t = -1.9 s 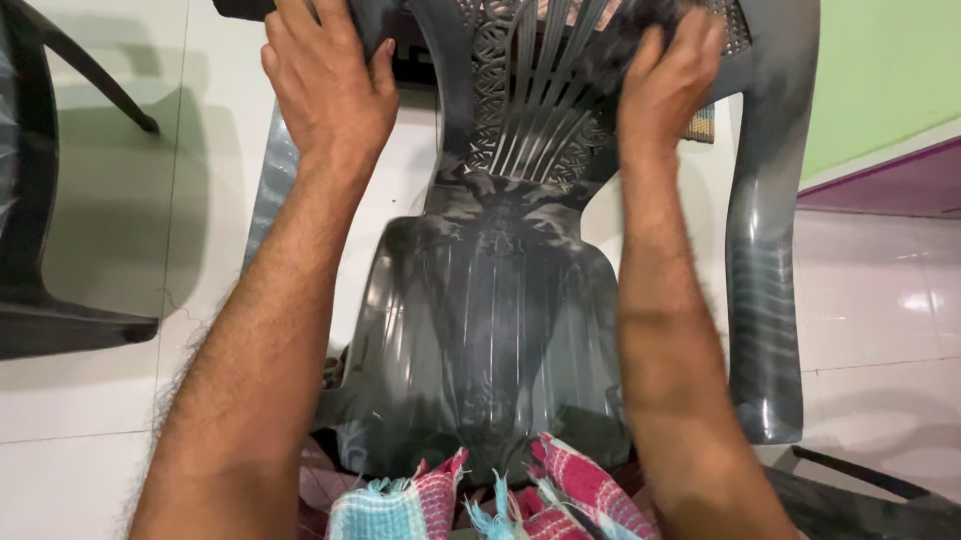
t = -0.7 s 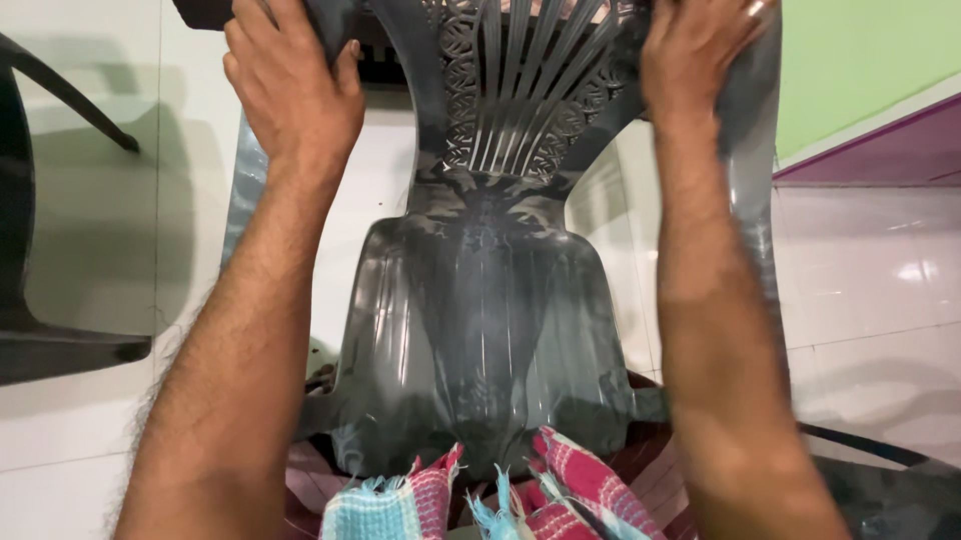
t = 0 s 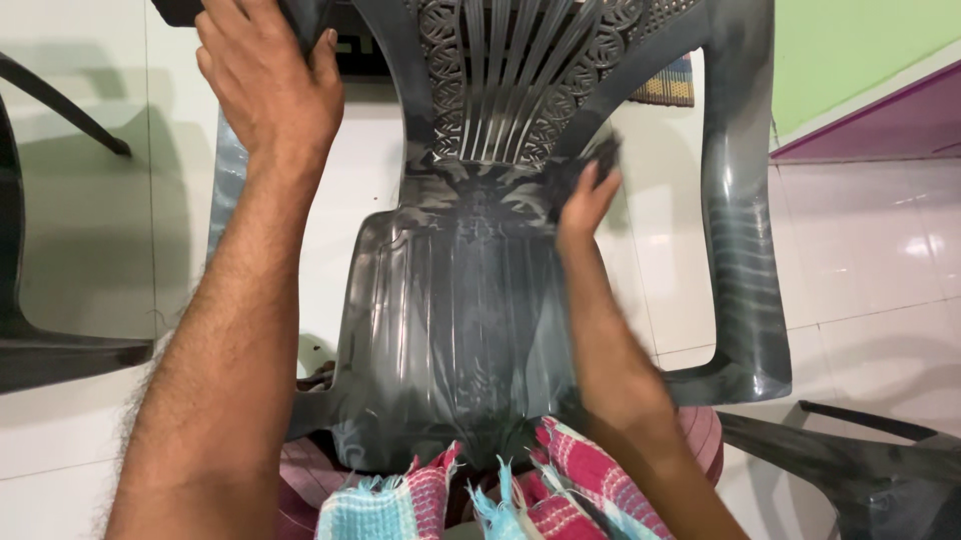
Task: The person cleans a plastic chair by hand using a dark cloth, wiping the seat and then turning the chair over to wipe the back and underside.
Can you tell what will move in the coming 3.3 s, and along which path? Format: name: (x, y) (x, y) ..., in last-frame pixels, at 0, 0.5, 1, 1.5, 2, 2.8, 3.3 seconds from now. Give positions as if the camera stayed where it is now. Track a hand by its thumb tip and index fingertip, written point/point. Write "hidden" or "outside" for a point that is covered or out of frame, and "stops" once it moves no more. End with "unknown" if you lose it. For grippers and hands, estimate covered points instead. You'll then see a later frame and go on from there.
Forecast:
dark cleaning cloth: (583, 168) (601, 126) (634, 79) (683, 57) (538, 192) (454, 174) (542, 220)
left hand: (322, 45)/outside (320, 38)/(264, 5) (313, 40)/outside (315, 35)/(259, 7) (317, 38)/(261, 13) (321, 38)/(271, 18) (346, 52)/(304, 15)
right hand: (587, 159)/(595, 156) (612, 110)/(619, 93) (662, 71)/(692, 46) (686, 71)/(725, 39) (513, 198)/(536, 180) (457, 192)/(451, 158) (530, 242)/(546, 213)

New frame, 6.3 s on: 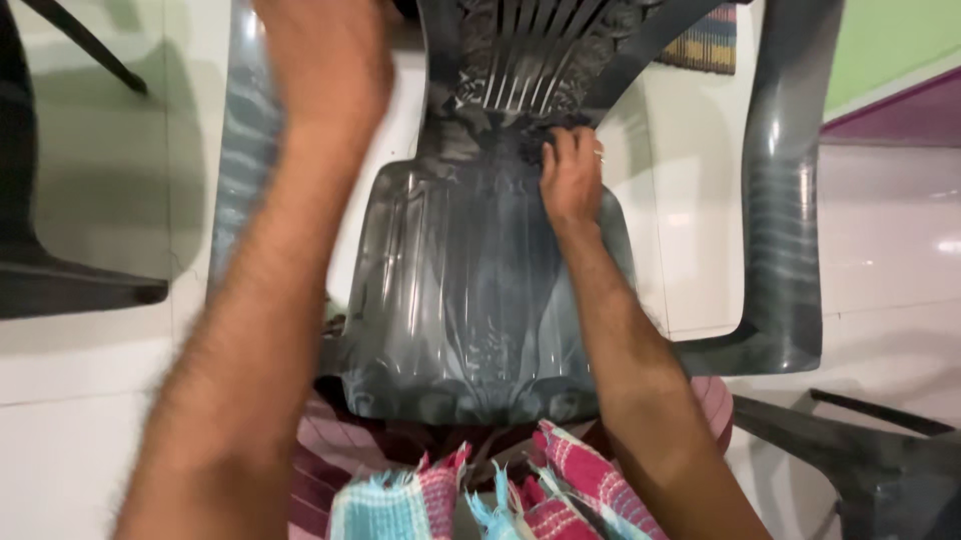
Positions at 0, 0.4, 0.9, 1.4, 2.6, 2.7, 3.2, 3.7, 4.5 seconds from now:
dark cleaning cloth: (553, 143) (559, 126) (485, 115) (500, 134) (505, 162) (496, 191) (539, 208) (536, 199) (538, 265)
left hand: (357, 25)/(365, 5) (480, 283)/(479, 239) (481, 271)/(479, 234) (480, 266)/(478, 228) (484, 262)/(481, 225) (482, 263)/(478, 226) (481, 262)/(479, 225) (480, 261)/(478, 225) (480, 263)/(468, 229)
right hand: (547, 147)/(554, 130) (547, 127)/(554, 106) (476, 132)/(482, 106) (484, 149)/(506, 132) (490, 177)/(509, 171) (479, 206)/(491, 197) (532, 208)/(546, 196) (523, 203)/(538, 194) (522, 279)/(538, 259)

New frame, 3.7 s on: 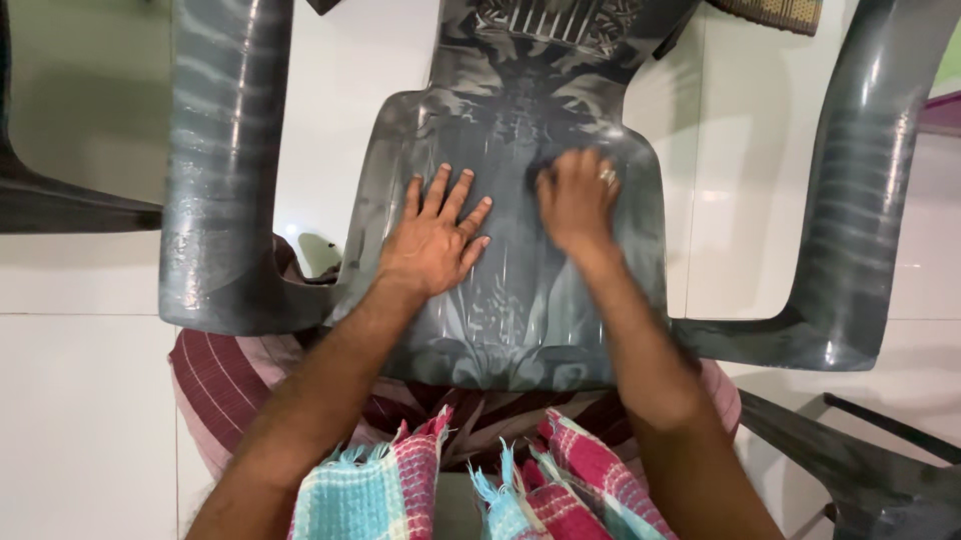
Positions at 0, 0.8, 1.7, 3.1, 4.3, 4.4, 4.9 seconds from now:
dark cleaning cloth: (556, 174) (549, 251) (546, 99) (569, 89) (429, 95) (457, 102) (618, 187)
left hand: (484, 243)/(486, 200) (484, 244)/(474, 204) (476, 261)/(474, 205) (476, 260)/(472, 206) (477, 262)/(465, 216) (480, 261)/(475, 204) (476, 256)/(472, 202)
right hand: (540, 177)/(558, 168) (530, 265)/(550, 244) (532, 108)/(549, 96) (555, 91)/(579, 74) (417, 115)/(438, 106) (431, 125)/(448, 113) (601, 191)/(623, 182)

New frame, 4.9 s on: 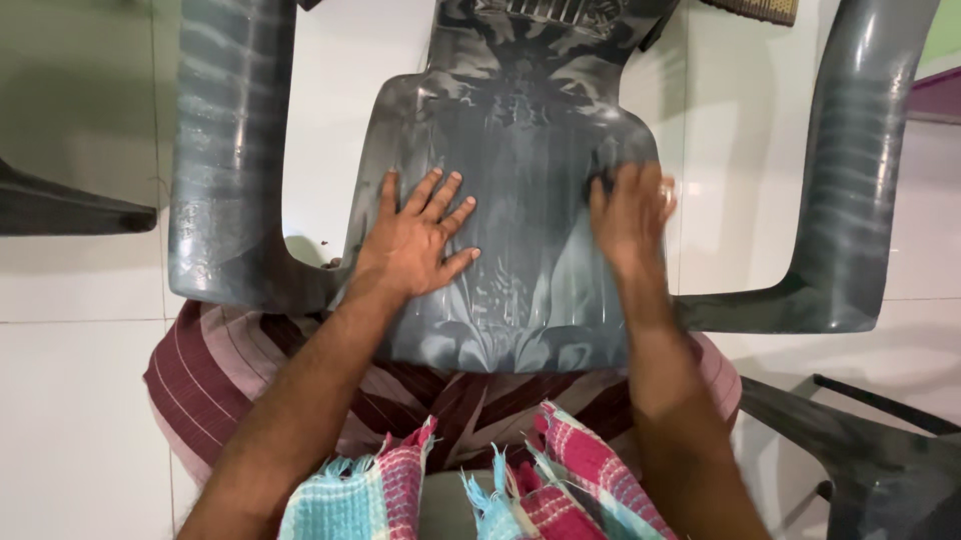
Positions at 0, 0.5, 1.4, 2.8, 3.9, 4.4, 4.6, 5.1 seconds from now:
dark cleaning cloth: (613, 183) (613, 109) (613, 139) (604, 135) (605, 147) (635, 196) (629, 104) (629, 307)
right hand: (596, 187)/(618, 177) (597, 120)/(623, 87) (589, 147)/(617, 108) (585, 162)/(601, 118) (581, 151)/(597, 138) (602, 213)/(613, 201) (595, 112)/(609, 100) (594, 316)/(606, 309)

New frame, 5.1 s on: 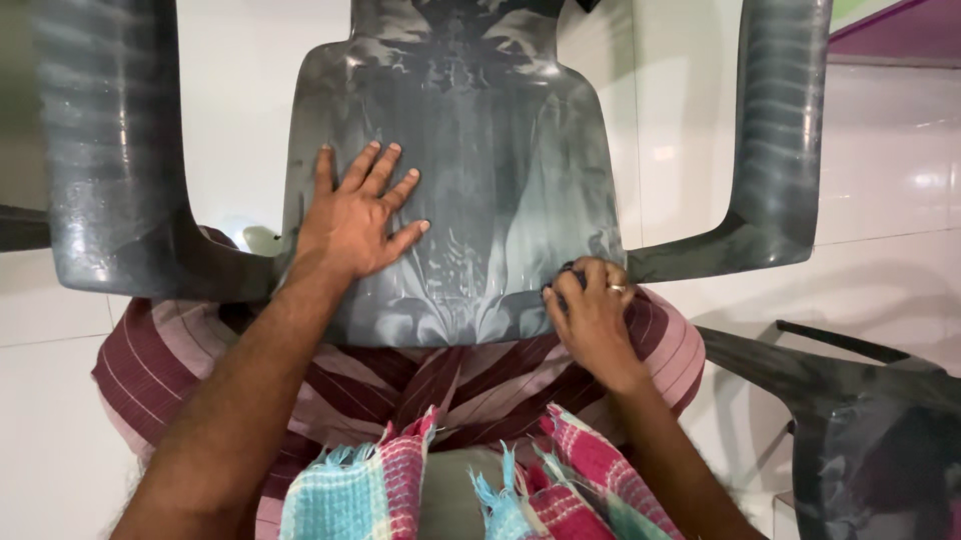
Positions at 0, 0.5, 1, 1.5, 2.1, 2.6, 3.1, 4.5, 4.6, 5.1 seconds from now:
dark cleaning cloth: (578, 279) (544, 75) (547, 265) (509, 81) (514, 240) (484, 109) (488, 192) (486, 213) (494, 268) (467, 78)
right hand: (545, 292)/(556, 283) (514, 92)/(526, 71) (525, 276)/(541, 259) (480, 93)/(510, 67) (506, 258)/(512, 237) (480, 126)/(490, 100) (483, 194)/(495, 180) (465, 230)/(469, 214) (466, 286)/(470, 270) (441, 97)/(445, 82)

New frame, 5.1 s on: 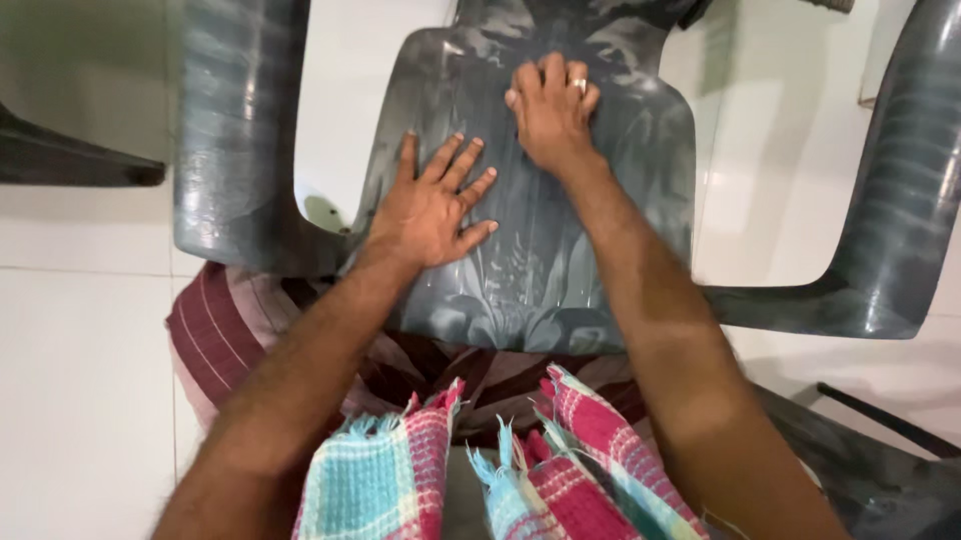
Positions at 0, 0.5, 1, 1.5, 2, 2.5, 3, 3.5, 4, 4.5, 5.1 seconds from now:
dark cleaning cloth: (541, 81) (509, 273) (541, 58) (519, 259) (523, 49) (519, 212) (478, 185) (547, 95) (645, 46) (475, 53) (405, 15)
left hand: (491, 224)/(488, 168) (443, 185)/(439, 169) (446, 205)/(446, 161) (443, 212)/(441, 166) (441, 213)/(441, 170) (440, 211)/(438, 165) (432, 217)/(429, 146) (430, 212)/(428, 157) stops
right hand: (510, 98)/(517, 82) (488, 288)/(497, 261) (519, 67)/(530, 50) (490, 290)/(501, 277) (495, 67)/(520, 45) (495, 236)/(499, 215) (459, 225)/(462, 199) (516, 127)/(558, 84) (613, 66)/(646, 34) (467, 63)/(481, 46) (418, 23)/outside

